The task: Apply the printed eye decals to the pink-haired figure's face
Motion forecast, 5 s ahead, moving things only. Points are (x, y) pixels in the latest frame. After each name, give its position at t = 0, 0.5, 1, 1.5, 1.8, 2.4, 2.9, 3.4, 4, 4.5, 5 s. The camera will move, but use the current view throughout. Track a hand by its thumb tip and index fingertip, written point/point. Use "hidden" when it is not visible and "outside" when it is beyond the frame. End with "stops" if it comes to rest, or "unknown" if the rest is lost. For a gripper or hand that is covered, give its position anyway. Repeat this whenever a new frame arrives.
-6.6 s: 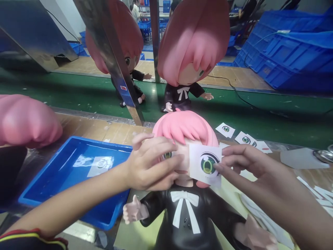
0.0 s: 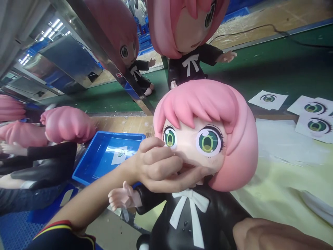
pink-haired figure in black dress: (191, 183) (189, 183) (192, 189) (190, 187) (191, 187) (192, 187) (193, 187) (189, 188) (190, 190) (195, 189) (197, 189)
green eye decal: (209, 142) (209, 142) (209, 142) (220, 149) (221, 148) (224, 148) (223, 147) (224, 148) stops
left hand: (191, 176)/(195, 178) (190, 176)/(197, 155) (199, 170)/(191, 148) (210, 178)/(203, 155) (215, 191)/(210, 161) (212, 183)/(208, 155) (210, 178)/(206, 159) (176, 164)/(176, 151) (208, 179)/(210, 154) (217, 187)/(225, 141) (227, 190)/(230, 136)

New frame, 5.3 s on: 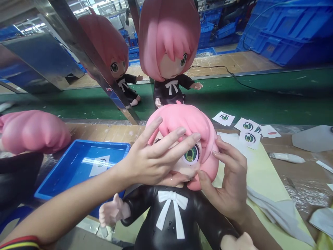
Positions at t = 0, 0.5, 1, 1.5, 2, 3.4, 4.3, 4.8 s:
pink-haired figure in black dress: (174, 185) (174, 186) (171, 183) (165, 181) (163, 181) (175, 208) (172, 207) (176, 202)
green eye decal: (191, 154) (190, 151) (184, 151) (176, 148) (175, 148) (195, 164) stops
left hand: (189, 181)/(196, 153) (192, 187)/(200, 156) (168, 177)/(164, 172) (173, 176)/(178, 166) (173, 179)/(182, 166) (111, 249)/outside (112, 243)/outside (112, 244)/outside
right hand: (200, 170)/(215, 150) (200, 169)/(210, 149) (195, 171)/(208, 145) (189, 166)/(194, 140) (186, 167)/(192, 142) (200, 167)/(214, 143) (200, 156)/(213, 138) (191, 188)/(213, 139)

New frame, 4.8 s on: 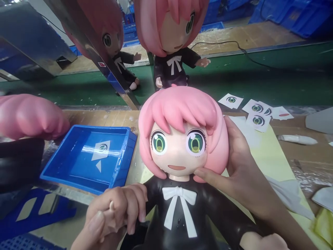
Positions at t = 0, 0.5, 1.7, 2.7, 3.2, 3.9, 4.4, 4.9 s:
pink-haired figure in black dress: (179, 180) (180, 181) (174, 185) (178, 179) stops
left hand: (110, 219)/(118, 226) (109, 219)/(119, 228) (108, 223)/(120, 233) (180, 158)/(193, 137) (181, 157)/(193, 138) (177, 163)/(183, 147) (180, 164)/(188, 144) (179, 162)/(180, 152)
right hand: (195, 167)/(220, 116) (212, 144)/(226, 116) (308, 193)/(306, 187) (205, 157)/(226, 123) (206, 158)/(229, 123) (210, 154)/(207, 132) (205, 157)/(203, 131) (217, 138)/(233, 116)

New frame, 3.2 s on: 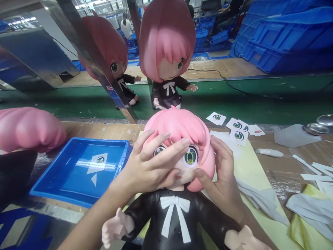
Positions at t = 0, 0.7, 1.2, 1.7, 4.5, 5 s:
left hand: (176, 168)/(185, 152) (173, 173)/(177, 159) (175, 174)/(182, 157) (174, 173)/(175, 163) unknown
right hand: (196, 169)/(212, 141) (199, 166)/(196, 147) (195, 168)/(193, 146) (203, 152)/(215, 135) unknown

